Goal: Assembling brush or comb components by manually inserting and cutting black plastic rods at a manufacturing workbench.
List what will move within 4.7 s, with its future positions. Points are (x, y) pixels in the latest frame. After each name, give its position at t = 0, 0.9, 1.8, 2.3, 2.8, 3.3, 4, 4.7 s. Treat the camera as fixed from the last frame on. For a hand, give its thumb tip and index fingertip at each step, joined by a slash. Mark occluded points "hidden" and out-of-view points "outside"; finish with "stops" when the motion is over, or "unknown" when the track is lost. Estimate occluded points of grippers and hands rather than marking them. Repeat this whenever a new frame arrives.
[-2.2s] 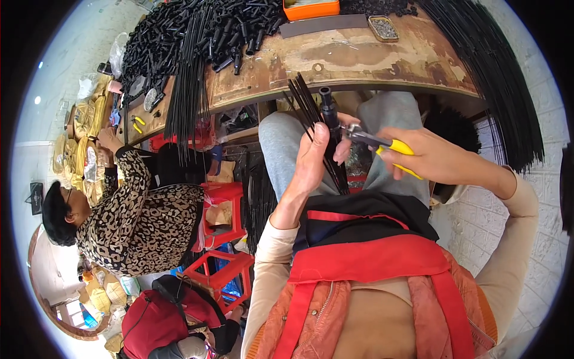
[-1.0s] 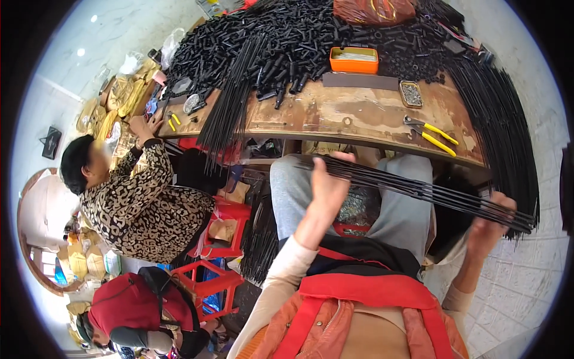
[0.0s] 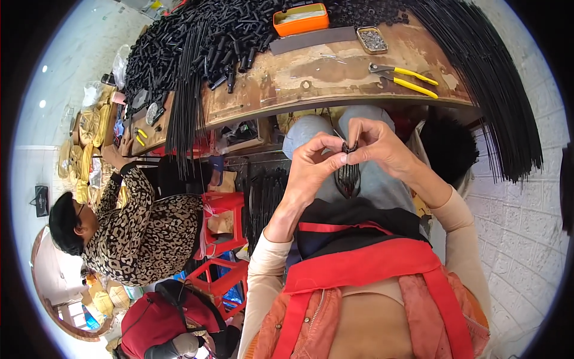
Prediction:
bundle of black rods with plastic sleeve: (348, 171) (346, 171) (343, 132) (350, 140) (366, 165) (364, 169) (372, 173) (373, 173)
small black plastic cap: hidden hidden hidden (372, 62) (385, 116) (386, 127) (398, 133) (396, 129)
left hand: (346, 158)/(342, 147) (331, 159)/(339, 153) (336, 120)/(326, 118) (359, 126)/(352, 120) (377, 147)/(381, 121) (377, 150)/(380, 127) (384, 147)/(388, 136) (382, 142)/(380, 134)
right hand: (346, 163)/(355, 148) (353, 162)/(356, 149) (389, 31)/(395, 26) (377, 60)/(370, 57) (397, 115)/(389, 106) (400, 129)/(391, 122) (402, 147)/(412, 133) (399, 139)/(404, 123)

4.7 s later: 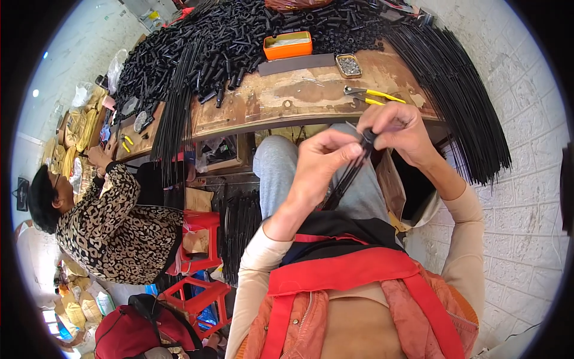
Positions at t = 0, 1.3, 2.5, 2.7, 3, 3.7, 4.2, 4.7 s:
yellow-handled cutting pliers: (371, 96) (371, 96) (371, 96) (368, 97) (371, 99) (333, 159) (342, 169) (336, 162)
bundle of black rods with plastic sleeve: (348, 177) (299, 167) (287, 160) (302, 158) (303, 164) (304, 187) (307, 191) (302, 187)
small black plastic cap: (369, 136) (274, 118) (262, 124) (285, 125) (283, 128) (294, 163) (300, 167) (293, 158)
left hand: (356, 149)/(355, 143) (290, 123)/(275, 111) (271, 126)/(281, 116) (291, 128)/(299, 127) (301, 132)/(297, 127) (311, 173)/(313, 146) (319, 180)/(318, 157) (307, 168)/(315, 151)
right hand: (372, 144)/(376, 130) (295, 163)/(296, 160) (335, 144)/(344, 141) (370, 109)/(376, 95) (366, 105)/(364, 106) (345, 155)/(329, 134) (359, 179)/(353, 156) (358, 198)/(351, 172)

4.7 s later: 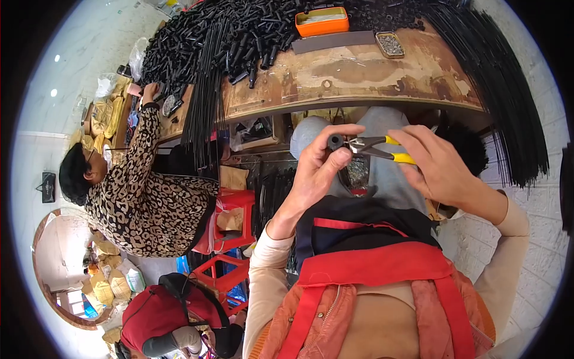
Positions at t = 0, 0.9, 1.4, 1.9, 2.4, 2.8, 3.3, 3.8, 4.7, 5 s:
yellow-handled cutting pliers: (381, 148) (365, 163) (382, 165) (394, 47) (389, 31) (405, 37) (408, 100) (407, 118) (397, 116) (396, 116)
bundle of black rods with plastic sleeve: (343, 173) (338, 174) (341, 172) (332, 133) (340, 139) (347, 168) (353, 171) (363, 177) (358, 177) (357, 176)
small black plastic cap: (335, 142) (328, 136) (340, 136) (322, 115) (339, 113) (347, 134) (350, 127) (360, 137) (353, 135) (354, 134)
left hand: (350, 154)/(358, 134) (321, 135)/(344, 142) (331, 138)/(352, 141) (320, 122)/(338, 118) (341, 117)/(352, 120) (351, 140)/(361, 140) (353, 133)/(365, 118) (353, 139)/(375, 117) (344, 135)/(368, 114) (345, 136)/(367, 112)
right hand: (401, 188)/(395, 159) (369, 170)/(362, 180) (380, 172)/(391, 190) (404, 56)/(401, 48) (394, 42)/(398, 43) (391, 40)/(387, 43) (387, 115)/(380, 115) (381, 137)/(377, 141) (371, 137)/(369, 141) (368, 139)/(369, 142)

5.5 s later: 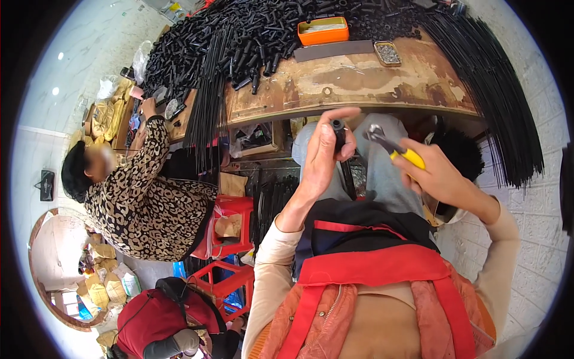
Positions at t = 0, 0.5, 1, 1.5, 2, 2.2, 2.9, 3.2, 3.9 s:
yellow-handled cutting pliers: (395, 149) (398, 157) (394, 173) (404, 159) (438, 70) (440, 71) (442, 87) stops
bundle of black rods with plastic sleeve: (346, 171) (352, 173) (346, 178) (353, 180) (206, 201) (270, 204) hidden hidden hidden
small black plastic cap: (336, 126) (355, 132) (351, 143) (361, 138) hidden hidden hidden hidden hidden
left hand: (327, 123)/(357, 116) (345, 129)/(367, 142) (343, 141)/(365, 152) (361, 141)/(374, 151) (143, 106)/(174, 86) (271, 167)/(275, 168) (359, 157)/(371, 148) (389, 183)/(400, 177) (376, 186)/(385, 180)
right hand: (395, 161)/(396, 159) (402, 162)/(399, 163) (394, 182)/(392, 203) (407, 176)/(404, 171) (443, 76)/(445, 65) (446, 76)/(445, 64) (473, 76)/(478, 69) (472, 77)/(479, 77) (480, 33)/(483, 38)

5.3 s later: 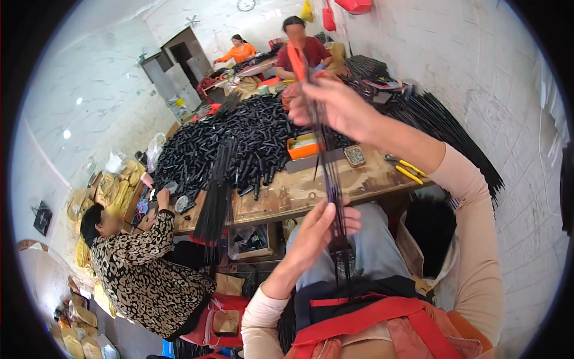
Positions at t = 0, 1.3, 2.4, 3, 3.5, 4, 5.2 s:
bundle of thin black rods: (326, 166) (323, 194) (304, 185) (301, 165) (306, 196) (303, 182) (297, 157)
left hand: (330, 201)/(347, 198) (332, 192)/(336, 186) (302, 186)/(319, 183) (300, 169)/(316, 172) (284, 162)/(305, 165) (298, 191)/(298, 182) (315, 181)/(315, 157)
right hand: (307, 82)/(299, 93) (389, 92)/(383, 83) (288, 134)/(281, 143) (290, 142)/(281, 146) (316, 222)/(311, 221) (309, 201)/(305, 197) (301, 143)/(300, 143)

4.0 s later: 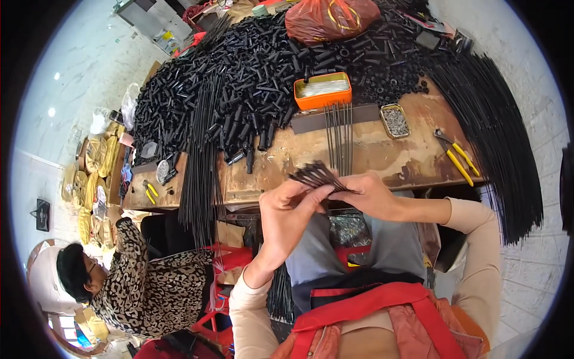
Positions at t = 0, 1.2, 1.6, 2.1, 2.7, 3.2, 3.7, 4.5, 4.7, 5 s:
bundle of thin black rods: (330, 172) (329, 159) (334, 171) (339, 186) (339, 187) (342, 187) (336, 193) (338, 195) (338, 201) (343, 209)
thin metal wire: hidden hidden hidden (338, 95) (366, 174) (357, 174) (349, 175) (349, 188) (368, 179) (372, 195)
left hand: (323, 198)/(324, 182) (356, 215)/(364, 171) (349, 198)/(342, 150) (343, 186)/(340, 152) (342, 181)/(339, 150) (343, 181)/(344, 160) (339, 177)/(344, 160) (344, 191)/(347, 170) (346, 195)/(352, 174) (351, 207)/(357, 182)
right hand: (334, 197)/(329, 188) (325, 90)/(324, 89) (329, 82)/(329, 81) (359, 90)/(350, 83) (381, 175)/(375, 165) (390, 188)/(360, 184) (393, 184)/(357, 174) (382, 199)/(365, 190) (407, 192)/(392, 182) (410, 202)/(395, 195)

